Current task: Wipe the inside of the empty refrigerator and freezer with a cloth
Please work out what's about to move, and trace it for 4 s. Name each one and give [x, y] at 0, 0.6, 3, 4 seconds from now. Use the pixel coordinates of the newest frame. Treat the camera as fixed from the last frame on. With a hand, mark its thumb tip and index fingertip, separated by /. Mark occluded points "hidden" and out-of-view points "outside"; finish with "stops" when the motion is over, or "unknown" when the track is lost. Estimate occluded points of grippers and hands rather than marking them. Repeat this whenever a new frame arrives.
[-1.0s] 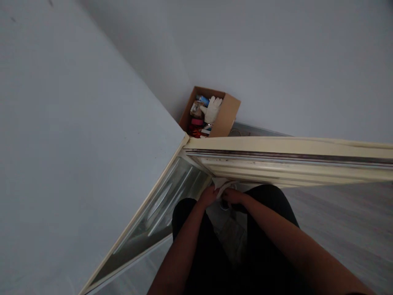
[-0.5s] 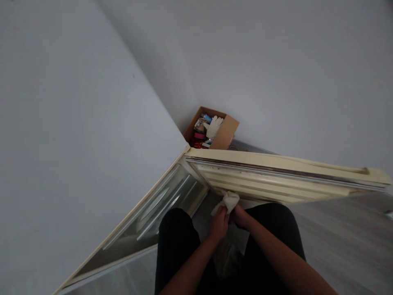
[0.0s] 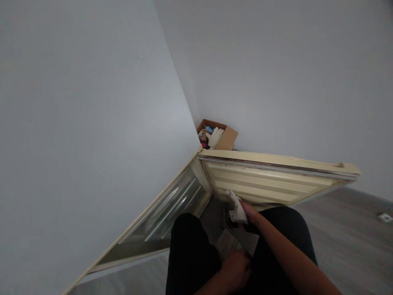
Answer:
white cloth: [236, 207] [242, 211] hidden [295, 184]
cream freezer door: [264, 180] [264, 180] [261, 184] [256, 185]
printed plastic packet: [233, 243] [235, 255] [234, 276] [234, 276]
left hand: [252, 274]/[253, 273] [224, 273]/[222, 266] [243, 153]/[235, 155] [243, 153]/[235, 155]

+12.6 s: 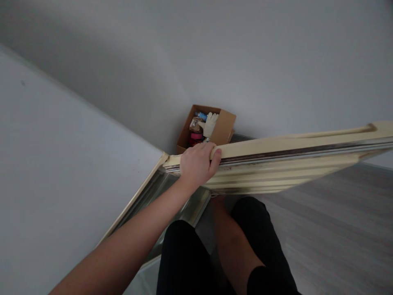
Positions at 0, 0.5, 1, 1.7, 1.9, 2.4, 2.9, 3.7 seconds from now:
white cloth: hidden hidden [301, 177] [274, 133] [267, 126] [261, 125] [253, 116] [251, 115]
cream freezer door: [270, 168] [255, 176] [248, 181] [244, 187] [241, 181] [247, 179] [245, 169] [248, 168]
left hand: [220, 150]/[214, 153] [220, 148]/[214, 153] [222, 148]/[215, 152] [222, 148]/[216, 150] [221, 145]/[216, 148] [220, 143]/[215, 147] [217, 138]/[213, 143] [221, 142]/[214, 138]

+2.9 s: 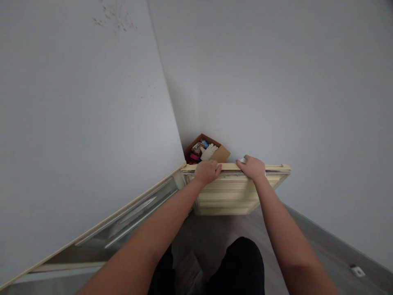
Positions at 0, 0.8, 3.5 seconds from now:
white cloth: [243, 160] [242, 159] [225, 245]
cream freezer door: [231, 190] [233, 190] [213, 274]
printed plastic packet: [189, 274] hidden outside
left hand: [220, 165]/[215, 167] [222, 168]/[217, 165] outside
right hand: [237, 160]/[244, 164] [238, 159]/[244, 161] [215, 241]/[225, 227]

